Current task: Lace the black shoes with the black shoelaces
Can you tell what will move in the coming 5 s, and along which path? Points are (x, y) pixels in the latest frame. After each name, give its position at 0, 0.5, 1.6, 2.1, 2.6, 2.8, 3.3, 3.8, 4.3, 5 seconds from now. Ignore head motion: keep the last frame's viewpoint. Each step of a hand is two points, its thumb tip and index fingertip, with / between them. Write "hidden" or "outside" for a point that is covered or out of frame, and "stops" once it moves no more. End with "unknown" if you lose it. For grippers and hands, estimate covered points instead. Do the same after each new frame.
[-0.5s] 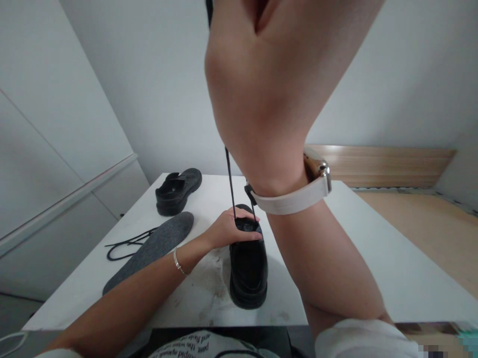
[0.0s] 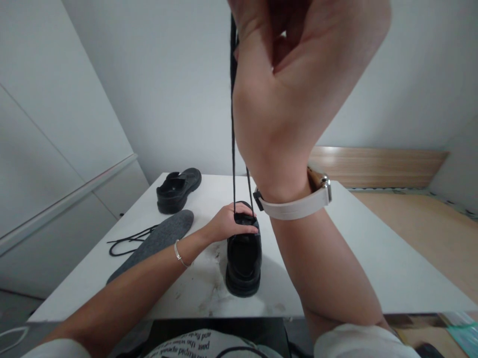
black shoelace: (234, 139) (239, 127) (243, 216) (245, 218) (245, 217) (245, 218) (244, 217) (243, 219) (244, 218) (251, 203)
left hand: (259, 230)/(257, 217) (245, 172)/(235, 160) (161, 170)/(167, 171) (227, 219)/(231, 221) (226, 222)/(225, 227) (228, 221)/(229, 225) (229, 219)/(232, 221) (236, 226)/(238, 222) (234, 221)/(236, 223) (241, 187)/(243, 189)

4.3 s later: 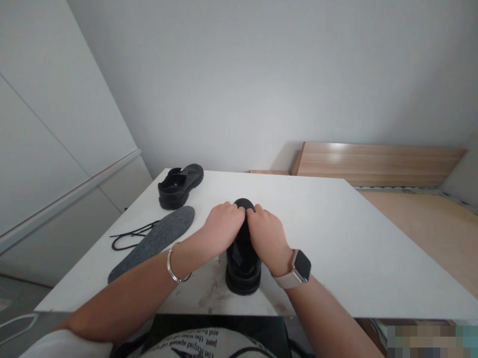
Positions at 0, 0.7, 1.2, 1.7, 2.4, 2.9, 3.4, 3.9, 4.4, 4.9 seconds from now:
black shoelace: (246, 216) (253, 201) (249, 187) (254, 199) (244, 194) (246, 212) (246, 215) stops
left hand: (235, 220)/(237, 221) (242, 185)/(245, 187) (244, 153)/(238, 153) (264, 183)/(254, 166) (240, 177)/(239, 159) (189, 162)/(188, 167) (199, 195)/(199, 195) (232, 222)/(235, 223) (233, 219)/(238, 218) (235, 224)/(235, 228)
right hand: (256, 219)/(249, 222) (256, 190)/(253, 194) (250, 148)/(250, 155) (245, 159)/(250, 161) (255, 176)/(255, 168) (318, 193)/(314, 195) (301, 220)/(300, 218) (264, 226)/(259, 228) (259, 225)/(250, 223) (256, 227)/(248, 226)

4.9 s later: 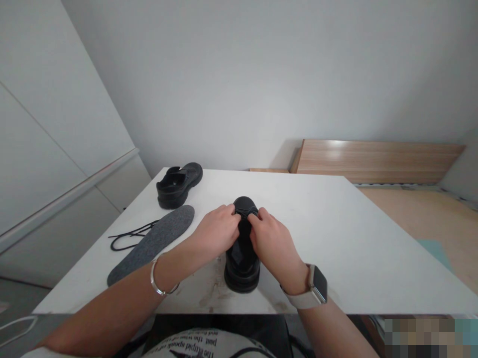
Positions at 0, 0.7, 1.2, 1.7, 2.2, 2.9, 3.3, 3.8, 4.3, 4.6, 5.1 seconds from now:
black shoelace: (245, 216) (245, 215) (239, 202) (243, 205) (243, 210) (244, 216) (244, 219) (243, 218) (242, 218) (244, 219) (246, 214)
left hand: (235, 224)/(235, 227) (239, 212)/(241, 218) (232, 178)/(233, 178) (247, 192)/(248, 192) (236, 189)/(238, 178) (219, 210)/(221, 211) (231, 223)/(234, 226) (234, 226)/(237, 226) (230, 229)/(237, 226) (238, 224)/(237, 229) (247, 210)/(246, 208)
right hand: (257, 226)/(249, 225) (253, 216)/(246, 218) (256, 185)/(252, 187) (247, 191)/(244, 186) (259, 192)/(259, 193) (274, 218)/(274, 219) (260, 226)/(255, 229) (255, 225)/(249, 228) (256, 231)/(247, 230) (252, 227)/(247, 230) (252, 210)/(246, 210)

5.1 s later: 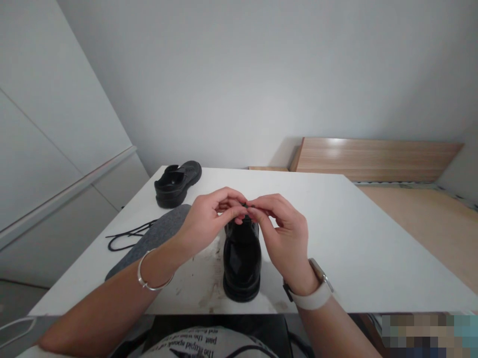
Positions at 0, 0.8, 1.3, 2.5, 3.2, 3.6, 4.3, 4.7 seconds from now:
black shoelace: (246, 213) (246, 224) (247, 223) (246, 221) (248, 219) (242, 223) (250, 231) (248, 231)
left hand: (247, 209)/(246, 207) (244, 227)/(251, 233) (244, 226)/(251, 229) (246, 225)/(248, 219) (249, 225)/(252, 229) (249, 230)/(249, 237) (245, 231)/(248, 231) (243, 230)/(244, 233)
right hand: (252, 208)/(246, 209) (244, 220)/(235, 225) (244, 219)/(242, 220) (246, 220)/(246, 218) (253, 219)/(253, 217) (245, 228)/(238, 220) (256, 242)/(254, 246) (250, 243)/(249, 248)

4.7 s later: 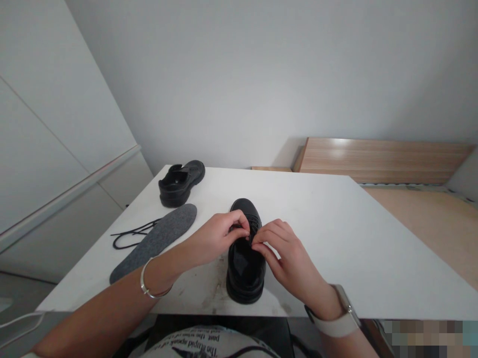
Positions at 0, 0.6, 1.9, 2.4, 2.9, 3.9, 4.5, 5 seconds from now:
black shoe: (246, 253) (246, 253) (246, 253) (245, 246) (275, 216) (302, 198) stops
black shoe: (181, 184) (181, 184) (181, 184) (181, 184) (182, 182) (222, 210) (223, 231) (223, 231)
black shoelace: (252, 233) (253, 226) (246, 227) (305, 186) stops
left hand: (247, 231)/(248, 235) (245, 230)/(250, 235) (239, 233)/(241, 239) (203, 195)/(200, 180) (185, 195)/(181, 183) (222, 228)/(219, 234) (182, 221)/(176, 202) (174, 210)/(173, 212)
right hand: (255, 244)/(253, 249) (259, 230)/(250, 225) (259, 225)/(256, 227) (224, 298)/(240, 274) (276, 239)/(282, 247) (306, 211)/(308, 201) (306, 212)/(308, 201) (306, 212)/(312, 195)

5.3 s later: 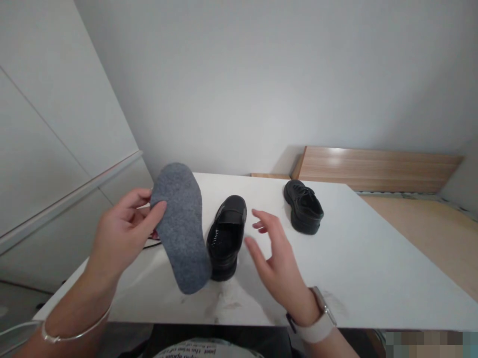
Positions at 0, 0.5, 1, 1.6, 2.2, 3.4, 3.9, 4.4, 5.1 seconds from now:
black shoe: (226, 237) (223, 249) (237, 247) (252, 244) (249, 245) (251, 245) (251, 246) (243, 250) (241, 250)
gray felt insole: (181, 227) (228, 223) (237, 230) (278, 236) hidden hidden hidden hidden hidden
left hand: (171, 205)/(165, 203) (229, 220)/(232, 220) (230, 219)/(231, 218) (239, 212)/(243, 201) (236, 214)/(247, 211) (238, 214)/(248, 214) (238, 213)/(249, 213) (235, 210)/(245, 208) (241, 211)/(246, 214)
right hand: (250, 241)/(255, 212) (237, 256)/(233, 247) (252, 257)/(246, 253) (291, 253)/(295, 251) (253, 230)/(251, 236) (255, 239)/(249, 241) unknown

